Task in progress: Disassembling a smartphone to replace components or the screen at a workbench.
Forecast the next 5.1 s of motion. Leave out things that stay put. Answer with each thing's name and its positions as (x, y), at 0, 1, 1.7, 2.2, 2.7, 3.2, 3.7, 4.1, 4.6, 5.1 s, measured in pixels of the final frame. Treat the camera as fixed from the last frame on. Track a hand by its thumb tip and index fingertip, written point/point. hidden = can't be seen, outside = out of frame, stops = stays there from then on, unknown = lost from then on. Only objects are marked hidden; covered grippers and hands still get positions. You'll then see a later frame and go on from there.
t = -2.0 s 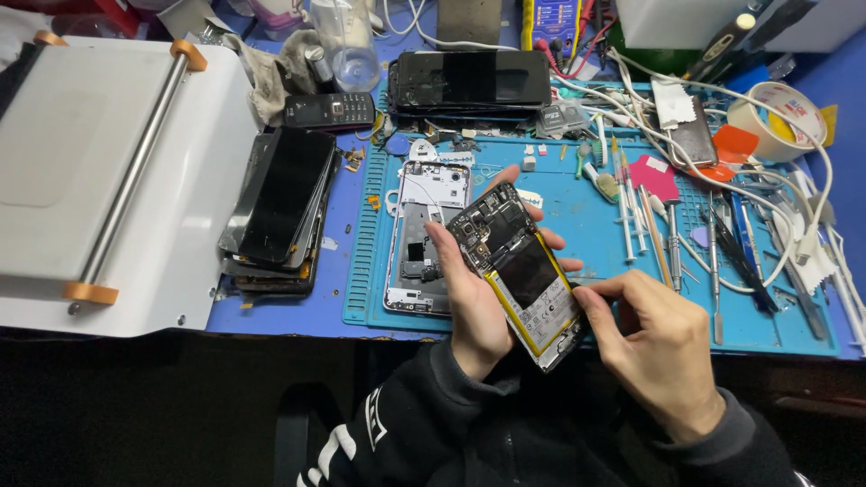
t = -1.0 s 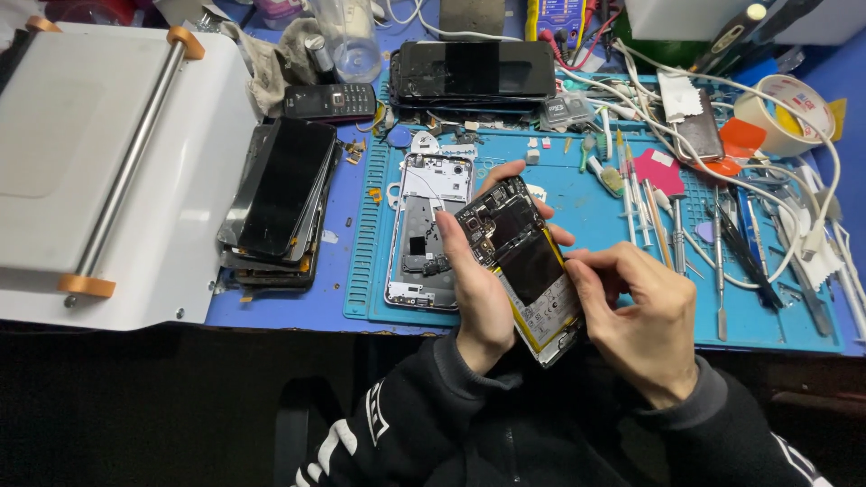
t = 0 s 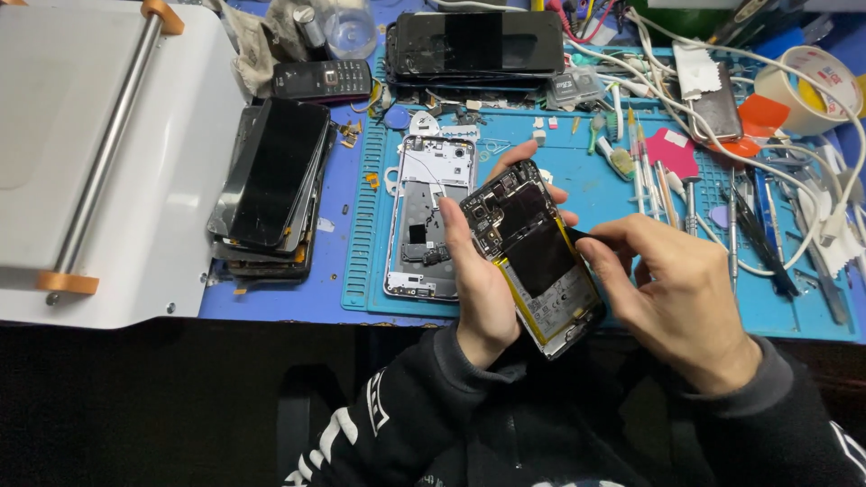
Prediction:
small black pry pick: (576, 237) (561, 223) (566, 223) (568, 222) (554, 213) (556, 220) (578, 260) (582, 274) stops
right hand: (586, 246)/(593, 238) (567, 228)/(570, 225) (571, 232)/(578, 220) (579, 228)/(582, 216) (562, 225)/(569, 220) (560, 234)/(565, 226) (586, 274)/(592, 269) (591, 291)/(600, 286) (592, 290)/(601, 282) (588, 281)/(595, 280)

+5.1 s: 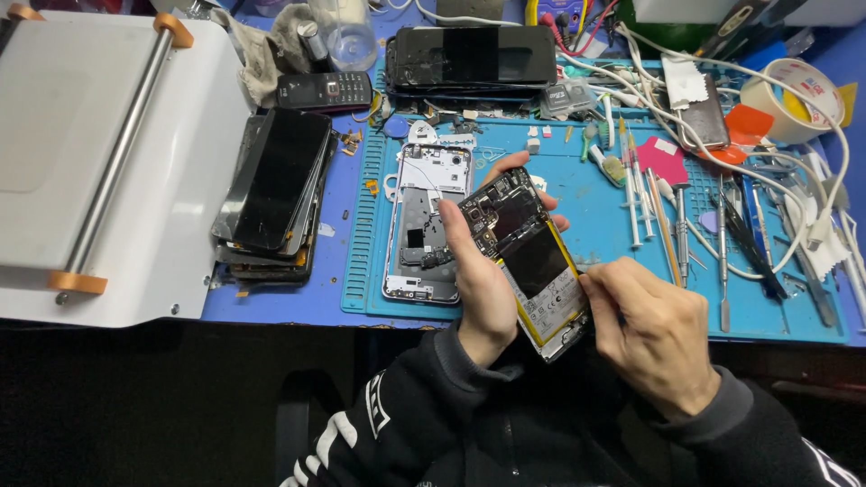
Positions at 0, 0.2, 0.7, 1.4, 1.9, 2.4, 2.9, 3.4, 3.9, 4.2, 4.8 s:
small black pry pick: (579, 273) (572, 260) (556, 222) (565, 249) (578, 275) (579, 272) (555, 222) (558, 222) (553, 222) (571, 253) (580, 274)
right hand: (584, 281)/(590, 280) (577, 264)/(583, 266) (559, 230)/(564, 230) (575, 264)/(578, 256) (588, 291)/(590, 282) (588, 277)/(590, 274) (563, 230)/(568, 230) (562, 237)/(576, 231) (561, 237)/(569, 233) (579, 270)/(586, 266) (587, 289)/(594, 284)

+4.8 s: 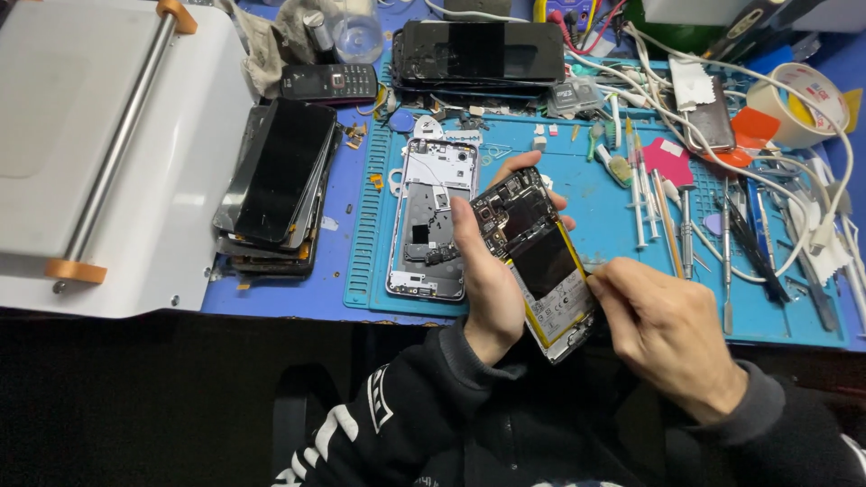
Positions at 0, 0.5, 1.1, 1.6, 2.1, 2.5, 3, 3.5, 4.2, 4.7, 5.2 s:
small black pry pick: (587, 275) (577, 245) (561, 221) (589, 276) (587, 273) (573, 235) (572, 230) (572, 242) (593, 275) (568, 230) (564, 221)
right hand: (594, 290)/(601, 285) (581, 252)/(588, 254) (572, 239)/(579, 234) (598, 293)/(603, 287) (593, 281)/(597, 275) (579, 246)/(584, 243) (579, 242)/(589, 238) (579, 256)/(587, 254) (599, 288)/(601, 279) (576, 237)/(579, 236) (576, 233)/(582, 230)

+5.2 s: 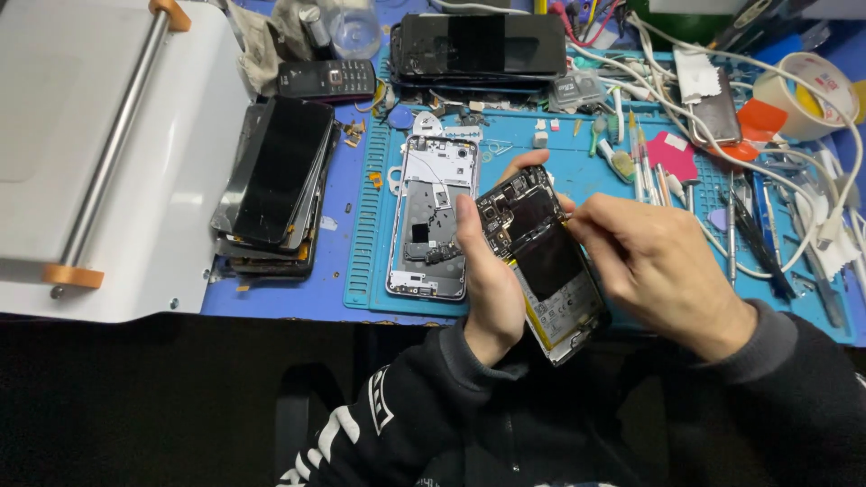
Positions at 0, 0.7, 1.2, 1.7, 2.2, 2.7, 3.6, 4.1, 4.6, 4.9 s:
opened smartphone with yellow-edged battery: (541, 262) (548, 271) (547, 262) (575, 227) (572, 223) (551, 254) (548, 262) (548, 262) (542, 260) (542, 258)
small black pry pick: (566, 216) (590, 261) (600, 280) (619, 256) (618, 257) (611, 267) (604, 267) stops
left hand: (455, 193)/(542, 155) (462, 191)/(554, 161) (463, 185)/(550, 147) (591, 264)/(577, 179) (565, 223)/(564, 180) (534, 197)/(551, 174) (496, 184)/(562, 172) (496, 183)/(560, 171) (487, 182)/(556, 173) (484, 183)/(558, 172)
right hand: (577, 229)/(584, 226) (597, 276)/(599, 272) (604, 289)/(610, 290) (621, 264)/(625, 264) (622, 266)/(624, 268) (623, 274)/(626, 275) (610, 279)/(617, 280) stops

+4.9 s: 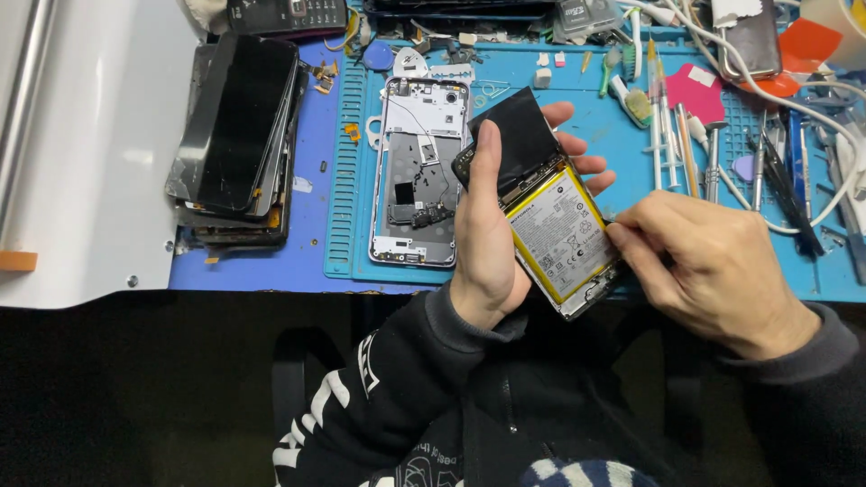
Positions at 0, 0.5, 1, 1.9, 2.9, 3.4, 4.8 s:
small black pry pick: (608, 223) (607, 227) (602, 222) (575, 163) (601, 212) (613, 241) (578, 186)
left hand: (478, 128)/(564, 113) (471, 128)/(535, 90) (475, 127)/(537, 94) (488, 127)/(549, 96) (482, 128)/(544, 102) stops
right hand: (614, 234)/(627, 233) (610, 238)/(628, 236) (608, 229)/(617, 230) (582, 171)/(591, 171) (608, 228)/(615, 223) (620, 257)/(624, 249) (588, 201)/(590, 190)

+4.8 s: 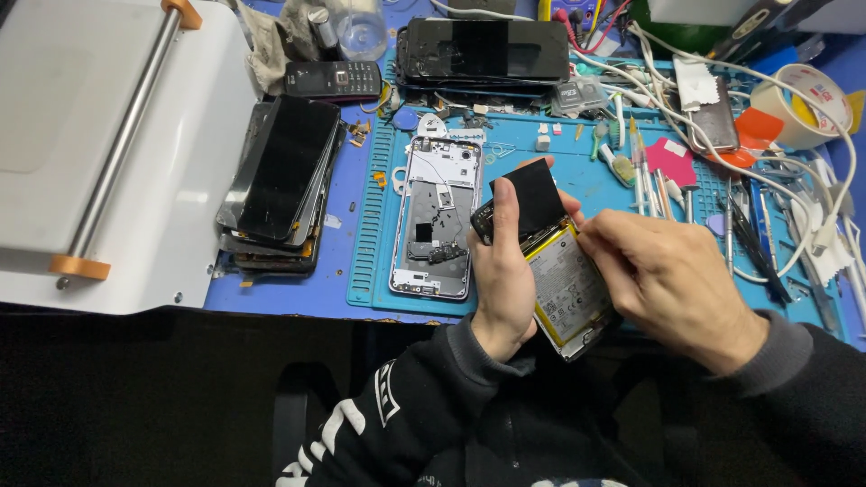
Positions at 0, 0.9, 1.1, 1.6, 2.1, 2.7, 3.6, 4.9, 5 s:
small black pry pick: (578, 231) (607, 278) (607, 278) (596, 261) (576, 226) (598, 275) (580, 233) (590, 265) (589, 261)
left hand: (496, 182)/(551, 164) (500, 181)/(555, 160) (500, 181)/(555, 160) (511, 181)/(558, 160) (515, 185)/(554, 167) (510, 184)/(553, 166) (534, 190)/(559, 163) stops
right hand: (587, 245)/(588, 236) (611, 296)/(627, 290) (613, 298)/(623, 289) (599, 267)/(604, 261) (582, 234)/(590, 231) (609, 292)/(611, 284) (583, 241)/(590, 238) (598, 278)/(599, 271) (594, 274)/(600, 269)

